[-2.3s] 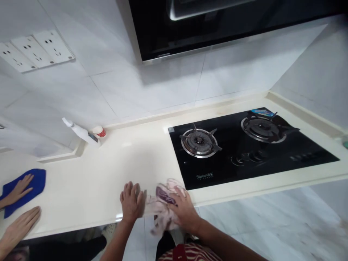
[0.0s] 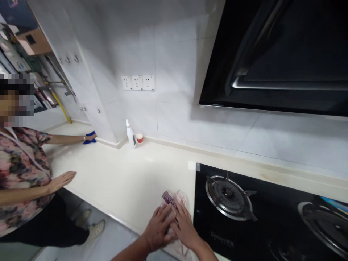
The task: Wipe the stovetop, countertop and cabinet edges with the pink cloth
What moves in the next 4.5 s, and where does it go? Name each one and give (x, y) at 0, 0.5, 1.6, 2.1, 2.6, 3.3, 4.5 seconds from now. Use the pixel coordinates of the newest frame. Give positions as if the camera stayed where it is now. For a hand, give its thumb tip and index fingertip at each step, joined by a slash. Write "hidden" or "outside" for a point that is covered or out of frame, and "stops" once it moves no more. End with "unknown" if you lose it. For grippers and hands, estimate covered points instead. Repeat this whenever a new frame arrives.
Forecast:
pink cloth with purple band: (175, 207) (178, 216) (170, 212) (180, 168) (156, 189) (170, 165) (114, 201)
left hand: (176, 239)/(176, 213) (184, 229)/(181, 207) (176, 232)/(180, 222) (188, 163)/(188, 161) (157, 194)/(162, 187) (179, 168)/(177, 163) (113, 208)/(115, 202)
right hand: (172, 220)/(170, 204) (194, 210)/(193, 202) (194, 211)/(192, 202) (194, 207)/(192, 199) (194, 208)/(192, 200) stops

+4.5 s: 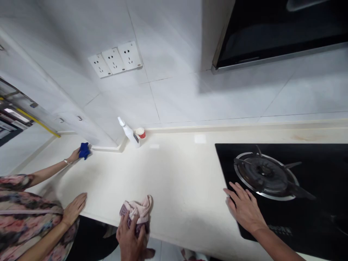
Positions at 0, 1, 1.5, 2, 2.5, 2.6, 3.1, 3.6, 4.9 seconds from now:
pink cloth with purple band: (137, 216) (193, 219) (177, 226) (234, 240) (193, 229) (220, 240) outside (267, 258) (256, 233)
left hand: (139, 225)/(139, 216) (179, 212)/(178, 199) (164, 210)/(165, 206) (175, 214)/(176, 206) (176, 212)/(176, 204) (191, 216)/(192, 208) (221, 222)/(218, 211) (222, 223)/(219, 211) (219, 223)/(216, 210)
right hand: (229, 199)/(224, 190) (205, 211)/(202, 195) (183, 251)/(172, 232) (241, 259)/(234, 249) (196, 245)/(195, 241) (223, 253)/(221, 249) outside outside/(306, 260) (258, 256)/(242, 224)

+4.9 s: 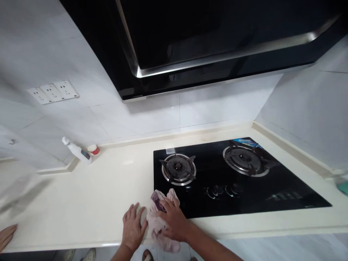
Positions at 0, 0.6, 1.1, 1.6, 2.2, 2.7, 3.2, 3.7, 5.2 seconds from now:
pink cloth with purple band: (163, 217) (168, 215) (159, 214) (150, 207) (150, 203) (149, 203) (147, 187) (118, 155) (126, 193)
left hand: (144, 219)/(144, 209) (145, 219)/(145, 209) (141, 219)/(144, 211) (140, 220)/(140, 206) (144, 228)/(141, 209) (148, 232)/(143, 212) (154, 198)/(154, 187) (125, 153)/(124, 151) (116, 174)/(119, 172)
right hand: (161, 236)/(156, 213) (167, 220)/(167, 204) (160, 227)/(157, 212) (147, 204)/(147, 192) (157, 211)/(153, 198) (160, 211)/(156, 198) (162, 204)/(162, 196) stops

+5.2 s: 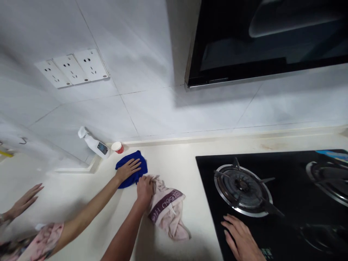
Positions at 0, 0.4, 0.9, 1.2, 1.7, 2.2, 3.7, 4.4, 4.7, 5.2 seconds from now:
pink cloth with purple band: (167, 208) (165, 198) (166, 188) (168, 206) (165, 193) (164, 194) (164, 199) (166, 202) (166, 203) (160, 169)
left hand: (151, 181)/(153, 178) (162, 172)/(161, 167) (168, 165)/(165, 163) (165, 180)/(164, 179) (160, 165)/(160, 161) (161, 166)/(163, 161) (160, 177)/(162, 169) (169, 187)/(170, 179) (168, 211)/(166, 191) (167, 168)/(157, 156)

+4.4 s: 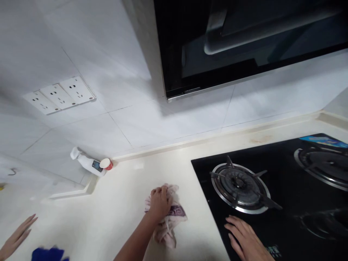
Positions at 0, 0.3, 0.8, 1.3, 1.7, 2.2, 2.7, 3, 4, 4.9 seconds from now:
pink cloth with purple band: (167, 215) (167, 215) (158, 180) (195, 207) (175, 183) (183, 183) (209, 257) (201, 207) (152, 173) (188, 212)
left hand: (168, 197)/(168, 188) (171, 224)/(166, 202) (164, 178)/(153, 166) (204, 211)/(198, 199) (178, 182)/(172, 176) (187, 188)/(181, 180) outside/(212, 256) (202, 205)/(199, 197) (154, 169)/(155, 165) (201, 222)/(193, 206)
right hand: (229, 237)/(223, 226) (229, 237)/(224, 227) (231, 235)/(223, 227) (233, 234)/(223, 226) (234, 233)/(223, 226) (233, 233)/(225, 226) (232, 235)/(225, 228) (232, 236)/(224, 228) (233, 238)/(227, 229) (233, 240)/(228, 231)

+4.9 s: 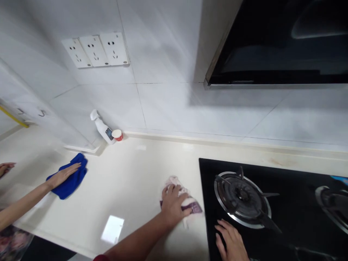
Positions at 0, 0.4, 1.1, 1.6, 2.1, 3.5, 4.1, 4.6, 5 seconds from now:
pink cloth with purple band: (182, 199) (174, 155) (141, 192) (146, 220) (164, 214) outside (107, 259) outside outside
left hand: (191, 211)/(189, 196) (179, 157)/(177, 150) (145, 196)/(143, 184) (151, 223)/(150, 207) (169, 223)/(167, 205) outside (110, 256)/(97, 258) unknown
right hand: (216, 236)/(214, 228) (216, 236)/(215, 228) (218, 238)/(216, 229) (218, 239)/(217, 230) (221, 240)/(220, 231) (221, 243)/(217, 234) (221, 242)/(216, 234) (222, 243)/(217, 234) outside/(242, 251)

